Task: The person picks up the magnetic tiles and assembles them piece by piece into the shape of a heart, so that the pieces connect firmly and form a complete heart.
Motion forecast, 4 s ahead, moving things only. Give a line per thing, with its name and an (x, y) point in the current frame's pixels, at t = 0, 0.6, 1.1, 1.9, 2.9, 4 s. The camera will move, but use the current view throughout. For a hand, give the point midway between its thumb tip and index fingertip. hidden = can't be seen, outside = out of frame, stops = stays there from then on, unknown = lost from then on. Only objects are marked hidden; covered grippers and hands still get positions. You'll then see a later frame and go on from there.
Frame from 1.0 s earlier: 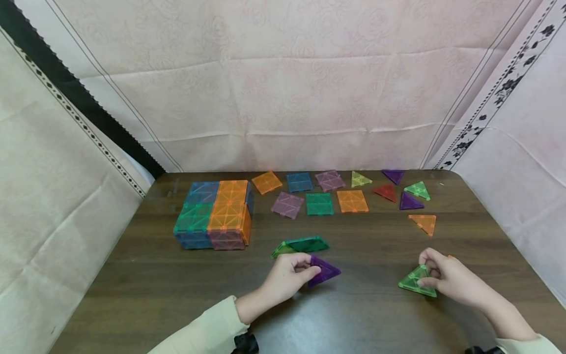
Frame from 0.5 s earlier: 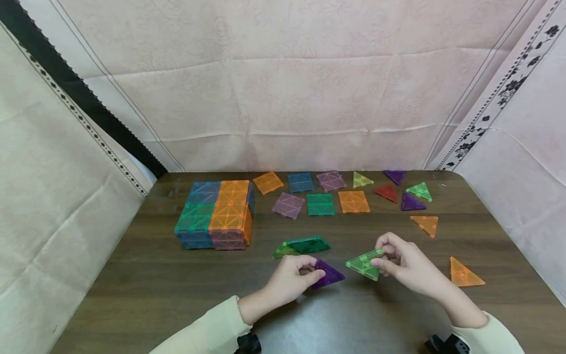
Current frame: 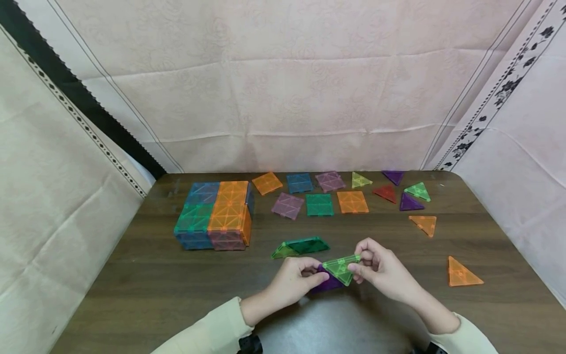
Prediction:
purple triangle tile: (327, 282) (322, 284) (317, 285) (313, 286) (312, 283) (292, 280)
light green triangle tile: (342, 268) (338, 273) (333, 273) (331, 271) (328, 267) (312, 277)
orange triangle tile: (461, 274) (461, 274) (461, 274) (450, 268) (386, 270) (333, 277)
left hand: (327, 276) (324, 276) (320, 276) (317, 275) (315, 272) (303, 281)
right hand: (349, 263) (380, 267) (438, 269) (445, 267) (383, 262) (348, 225)

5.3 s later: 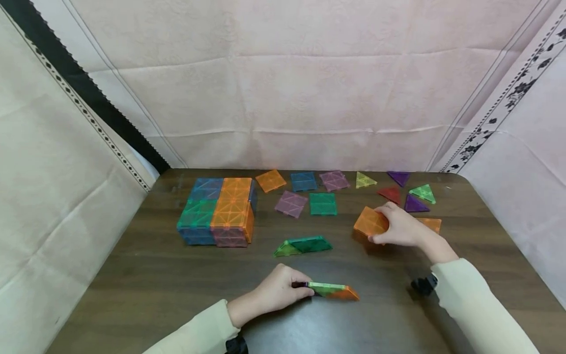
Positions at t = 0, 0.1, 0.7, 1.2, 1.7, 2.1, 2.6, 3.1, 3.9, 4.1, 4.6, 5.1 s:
purple triangle tile: (302, 286) (302, 286) (302, 287) (301, 288) (302, 289) (301, 290) (301, 289) (301, 289) (300, 289) (300, 289) (299, 289) (290, 278)
light green triangle tile: (325, 289) (326, 289) (325, 296) (324, 296) (324, 294) (323, 292) (321, 292) (321, 293) (322, 295) (321, 295) (322, 294) (309, 278)
orange square tile: (371, 223) (367, 230) (330, 273) (330, 273) (331, 277) (337, 265) (333, 262) (331, 263) (327, 269) (329, 271) (326, 270) (312, 255)
left hand: (313, 293) (314, 293) (315, 294) (314, 296) (316, 295) (317, 296) (317, 296) (317, 296) (315, 297) (314, 300) (312, 299) (302, 285)
right hand: (368, 225) (363, 232) (327, 273) (324, 274) (323, 276) (323, 265) (321, 263) (324, 260) (326, 266) (328, 269) (327, 270) (314, 255)

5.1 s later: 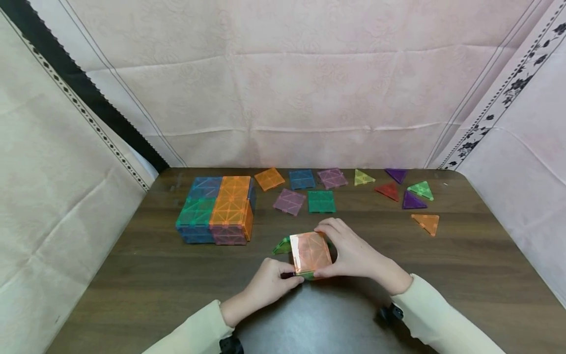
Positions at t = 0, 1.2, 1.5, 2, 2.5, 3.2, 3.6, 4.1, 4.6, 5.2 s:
green trapezoid of joined triangle tiles: (285, 245) (296, 232) (296, 232) (298, 229) (296, 230) (282, 242) (281, 241) stops
left hand: (300, 282) (282, 242) (285, 229) (288, 235) (287, 238) (290, 245) (291, 244) (290, 242) (293, 238) (292, 237)

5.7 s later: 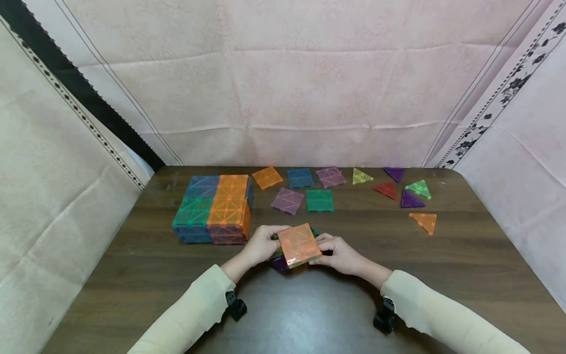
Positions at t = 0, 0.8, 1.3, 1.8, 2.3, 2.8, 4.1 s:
orange triangle tile: hidden (323, 255) (322, 269) (321, 264) stops
left hand: (290, 235) (287, 234) (287, 234) (286, 233) (287, 235) (287, 235) (287, 282)
right hand: (305, 260) (310, 264) (311, 263) (311, 259) (312, 256) (313, 251) (315, 251)

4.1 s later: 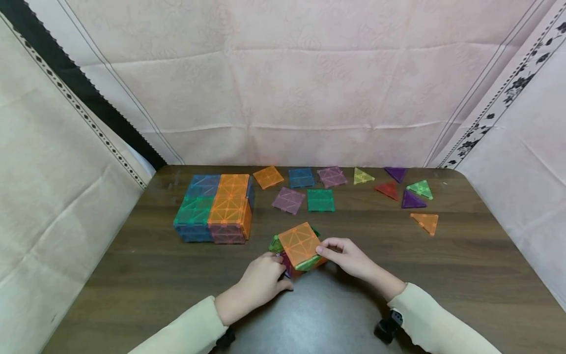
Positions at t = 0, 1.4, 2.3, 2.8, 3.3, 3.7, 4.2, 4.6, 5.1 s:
green square tile: (321, 200) (321, 200) (321, 200) (321, 200) (321, 200) (321, 200) (319, 202) (329, 210) (333, 239)
right hand: (315, 251) (316, 253) (316, 253) (316, 252) (328, 211) (322, 196) (315, 203) (324, 210) (326, 237)

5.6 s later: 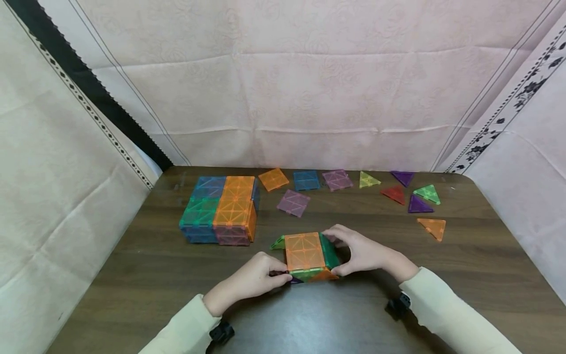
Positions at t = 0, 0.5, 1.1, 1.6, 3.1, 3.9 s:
purple triangle tile: (288, 276) (298, 274) (324, 275) stops
light green triangle tile: (306, 274) (315, 273) (347, 274) stops
orange triangle tile: (325, 275) (329, 276) (360, 279) stops
orange square tile: (304, 252) (315, 250) (347, 251) stops
green trapezoid of joined triangle tiles: (279, 243) (290, 241) (321, 240) (324, 239) stops
green square tile: (330, 251) (338, 250) (371, 255) stops
mauve square tile: (294, 203) (294, 203) (294, 203) (295, 201) (312, 248) (317, 255)
left hand: (289, 282) (297, 279) (303, 205) (296, 192) (315, 245) (324, 251)
right hand: (323, 252) (329, 251) (361, 255) stops

